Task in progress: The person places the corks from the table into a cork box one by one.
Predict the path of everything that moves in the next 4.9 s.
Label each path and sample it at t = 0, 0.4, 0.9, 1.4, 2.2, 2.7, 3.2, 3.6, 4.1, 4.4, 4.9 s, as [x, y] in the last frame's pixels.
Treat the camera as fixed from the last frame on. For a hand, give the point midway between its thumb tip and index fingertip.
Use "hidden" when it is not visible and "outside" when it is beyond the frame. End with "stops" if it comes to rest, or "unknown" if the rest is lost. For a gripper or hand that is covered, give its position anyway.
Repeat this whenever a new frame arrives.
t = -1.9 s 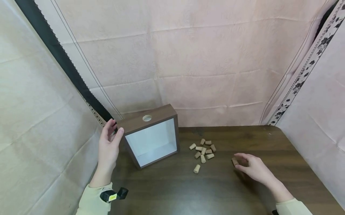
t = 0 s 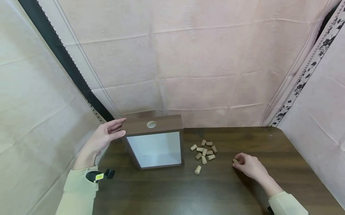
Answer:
brown cork: [236, 161] [235, 162] [236, 157] [230, 149] [215, 137] [201, 126] [181, 120] [161, 119] [152, 120] stops
right hand: [233, 162] [234, 162] [234, 158] [229, 148] [215, 136] [202, 124] [182, 118] [160, 118] [150, 119] stops

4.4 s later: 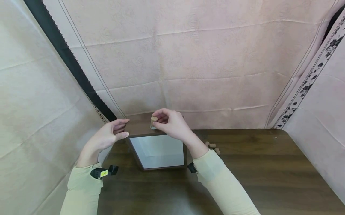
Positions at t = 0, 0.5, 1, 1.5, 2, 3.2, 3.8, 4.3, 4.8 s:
brown cork: [154, 121] [154, 122] [165, 162] stops
right hand: [152, 121] [152, 123] [152, 123] [153, 122] [155, 123] [194, 153] [201, 168] [199, 173] [198, 173]

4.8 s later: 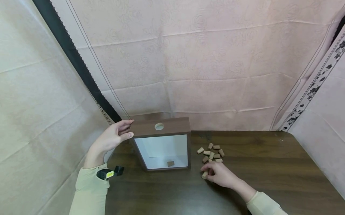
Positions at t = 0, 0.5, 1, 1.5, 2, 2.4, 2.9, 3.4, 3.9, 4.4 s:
light tan cork: [205, 175] [206, 176] [207, 177] [207, 178] [206, 177] [205, 173] [209, 168] [211, 161] [207, 148] [193, 126]
right hand: [202, 174] [202, 176] [203, 178] [203, 179] [203, 178] [203, 174] [206, 166] [209, 160] [205, 146] [192, 125]

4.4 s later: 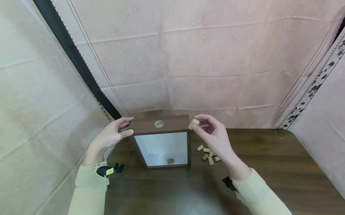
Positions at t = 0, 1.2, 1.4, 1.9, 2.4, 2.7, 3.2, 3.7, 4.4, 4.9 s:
light tan cork: [194, 124] [159, 119] [159, 120] [154, 165] stops
right hand: [192, 123] [155, 118] [155, 119] [156, 120] [160, 118] [175, 115] [199, 129] [212, 150] [215, 158] [216, 162]

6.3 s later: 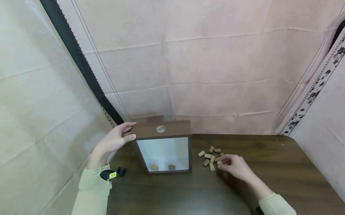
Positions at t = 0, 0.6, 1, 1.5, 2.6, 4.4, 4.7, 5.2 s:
light tan cork: [219, 164] [217, 156] [214, 148] [208, 135] [178, 122] [160, 166] stops
right hand: [217, 163] [214, 155] [211, 147] [205, 133] [176, 121] [158, 123] [159, 123] [166, 124]

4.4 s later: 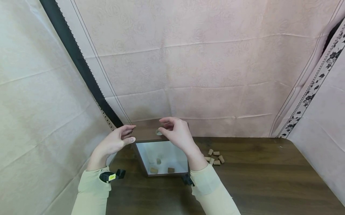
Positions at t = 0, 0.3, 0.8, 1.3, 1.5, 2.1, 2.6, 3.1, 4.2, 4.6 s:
right hand: [158, 126] [158, 125] [166, 126] [182, 129] [189, 132] [208, 141] [220, 148] [222, 156] stops

